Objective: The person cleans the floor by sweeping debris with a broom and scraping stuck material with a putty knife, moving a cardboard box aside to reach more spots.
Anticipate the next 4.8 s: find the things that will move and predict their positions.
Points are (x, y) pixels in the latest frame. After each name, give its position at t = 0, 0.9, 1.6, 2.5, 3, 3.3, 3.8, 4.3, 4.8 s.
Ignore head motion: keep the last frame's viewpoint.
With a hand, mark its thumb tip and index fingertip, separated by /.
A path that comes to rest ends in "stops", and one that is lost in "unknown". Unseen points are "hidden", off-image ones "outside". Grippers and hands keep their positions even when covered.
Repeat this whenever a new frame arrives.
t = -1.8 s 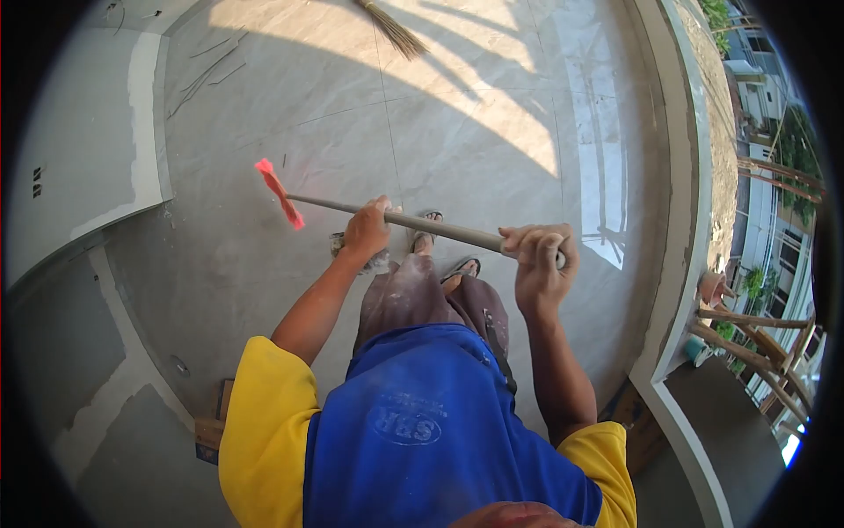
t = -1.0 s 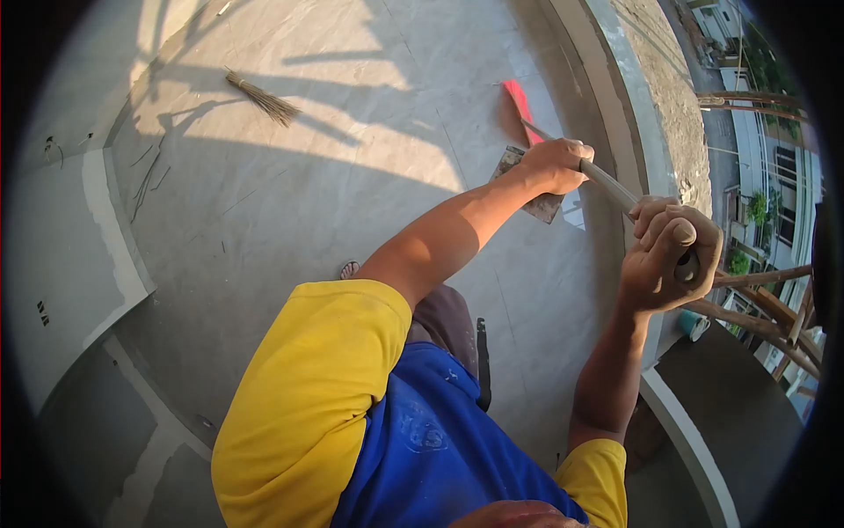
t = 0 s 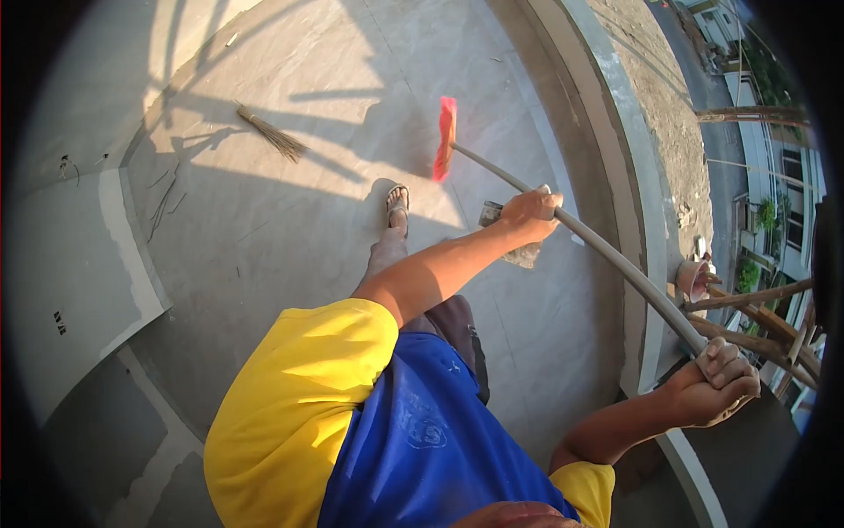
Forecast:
pink-bristled broom with grey handle: (517, 185) outside (440, 4) outside outside outside outside outside outside
flat metal putty knife: (514, 240) (393, 62) (486, 52) (618, 18) outside outside outside outside outside
left hand: (560, 217)/(548, 209) (421, 24)/(415, 29) (512, 17)/(504, 25) (636, 4)/(633, 7) outside outside outside outside outside

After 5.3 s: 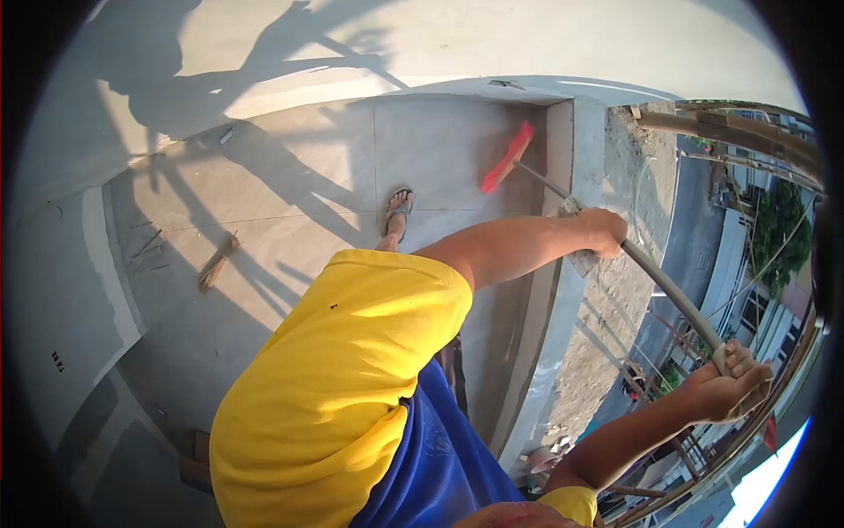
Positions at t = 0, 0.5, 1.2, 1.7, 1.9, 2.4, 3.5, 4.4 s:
pink-bristled broom with grey handle: (580, 207) (383, 111) (256, 179) (333, 151) (294, 153) (132, 205) (150, 201) (58, 237)
flat metal putty knife: (580, 244) (407, 172) (284, 209) (374, 184) (326, 178) (163, 227) (179, 216) (183, 285)
left hand: (603, 246)/(605, 243) (448, 133)/(438, 133) (305, 179)/(304, 171) (403, 159)/(406, 150) (350, 157)/(353, 155) (165, 191)/(166, 191) (177, 185)/(179, 184) (176, 296)/(181, 281)
right hand: (771, 372)/(762, 361) (663, 98)/(648, 102) (378, 127)/(376, 141) (618, 132)/(608, 136) (502, 120)/(498, 126) (144, 177)/(146, 183) (149, 179)/(153, 166) (37, 205)/(41, 200)

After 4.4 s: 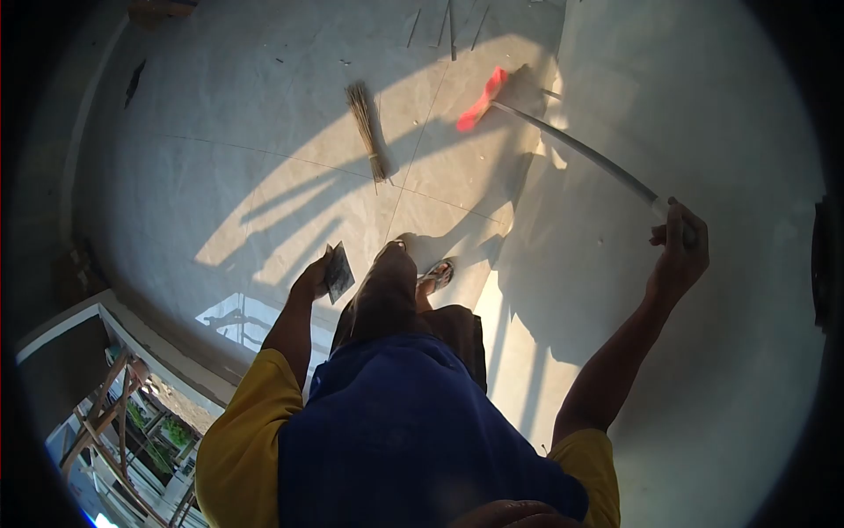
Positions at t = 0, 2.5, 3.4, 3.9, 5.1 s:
pink-bristled broom with grey handle: (570, 140) hidden (557, 80) (510, 75) outside
flat metal putty knife: (338, 272) hidden (574, 166) (526, 144) (420, 52)

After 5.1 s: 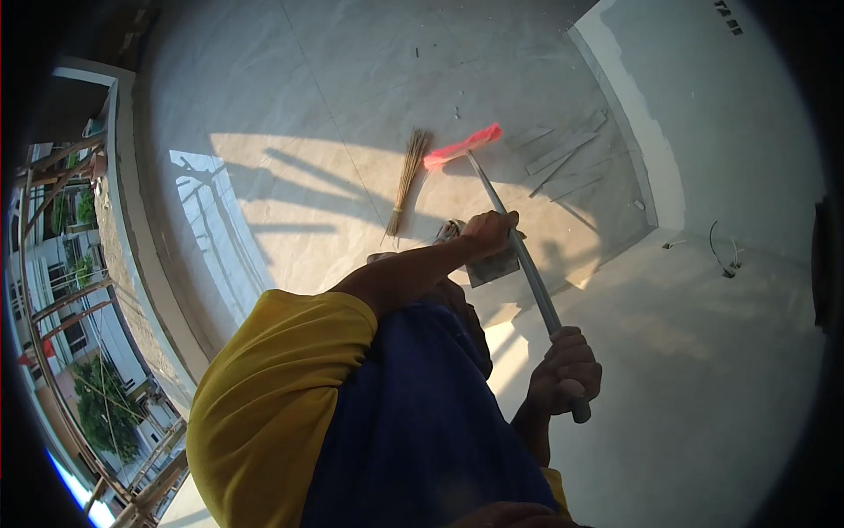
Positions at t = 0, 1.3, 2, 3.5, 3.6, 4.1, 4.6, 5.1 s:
pink-bristled broom with grey handle: (498, 206) (336, 170) (429, 2) outside outside outside outside outside
flat metal putty knife: (492, 265) (382, 208) (495, 41) (418, 28) (436, 16) outside outside outside
left hand: (521, 238)/(511, 224) (373, 170)/(364, 180) (471, 20)/(463, 20) (407, 11)/(399, 18) (423, 3)/(417, 8) outside outside outside
right hand: (574, 386)/(565, 370) (426, 138)/(431, 143) outside outside outside outside outside unknown

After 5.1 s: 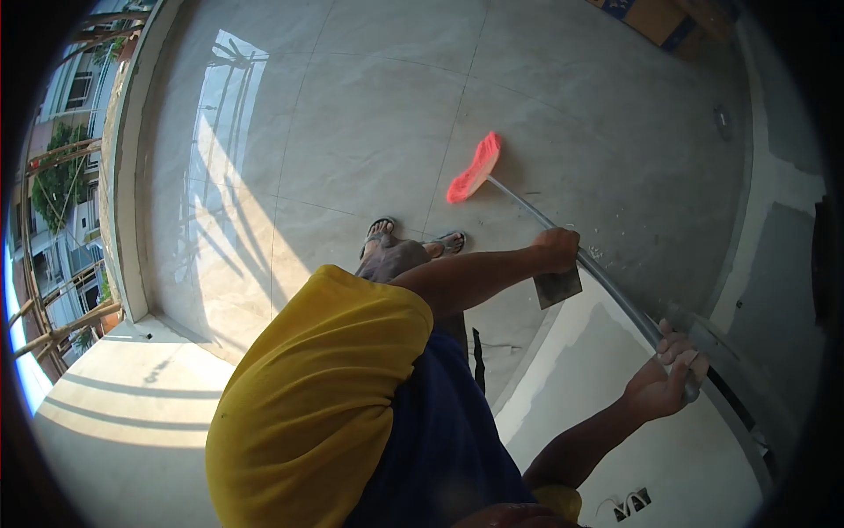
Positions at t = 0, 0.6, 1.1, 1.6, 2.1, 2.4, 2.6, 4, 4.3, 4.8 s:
pink-bristled broom with grey handle: (554, 230) outside (580, 38) outside (619, 19) (711, 84) (733, 57) (717, 3) (717, 35) (779, 104)
flat metal putty knife: (558, 285) (476, 88) (579, 120) (626, 76) (600, 67) (697, 143) (726, 113) (705, 32) (693, 58) (762, 126)
left hand: (568, 256)/(566, 248) (489, 61)/(484, 56) (592, 98)/(586, 96) (640, 59)/(635, 55) (606, 53)/(604, 53) (701, 132)/(699, 131) (733, 107)/(729, 106) (710, 32)/(708, 32) (697, 56)/(695, 57) (766, 128)/(764, 127)
right hand: (682, 352)/(673, 362) (653, 58)/(652, 77) (727, 72)/(726, 85) unknown

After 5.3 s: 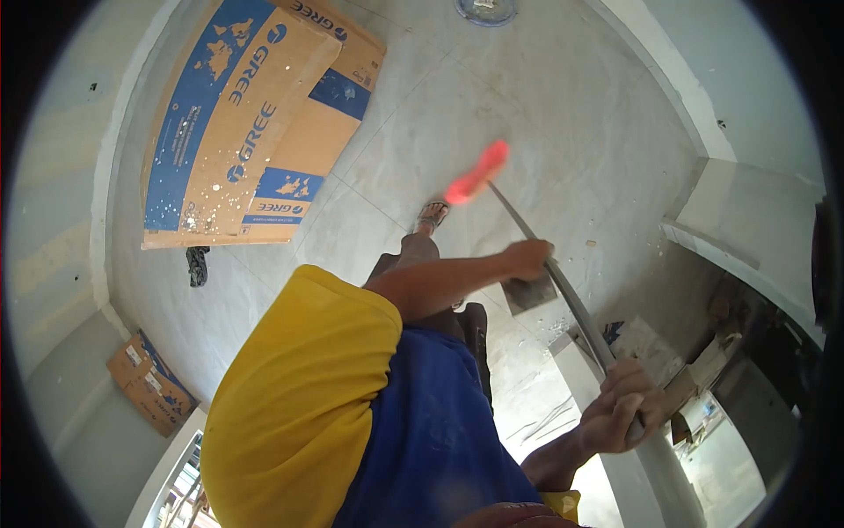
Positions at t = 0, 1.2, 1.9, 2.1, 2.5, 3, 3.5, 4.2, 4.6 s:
pink-bristled broom with grey handle: (530, 236) (693, 126) outside outside (667, 12) (709, 43) outside hidden hidden
flat metal putty knife: (530, 292) (665, 202) (470, 3) (567, 50) (663, 83) (697, 112) outside outside hidden
left hand: (550, 266)/(540, 258) (676, 187)/(676, 182) outside (571, 35)/(570, 38) (668, 71)/(668, 73) (705, 101)/(701, 101) outside outside unknown
right hand: (628, 382)/(615, 391) (804, 169)/(796, 184) outside (708, 2)/(702, 5) unknown

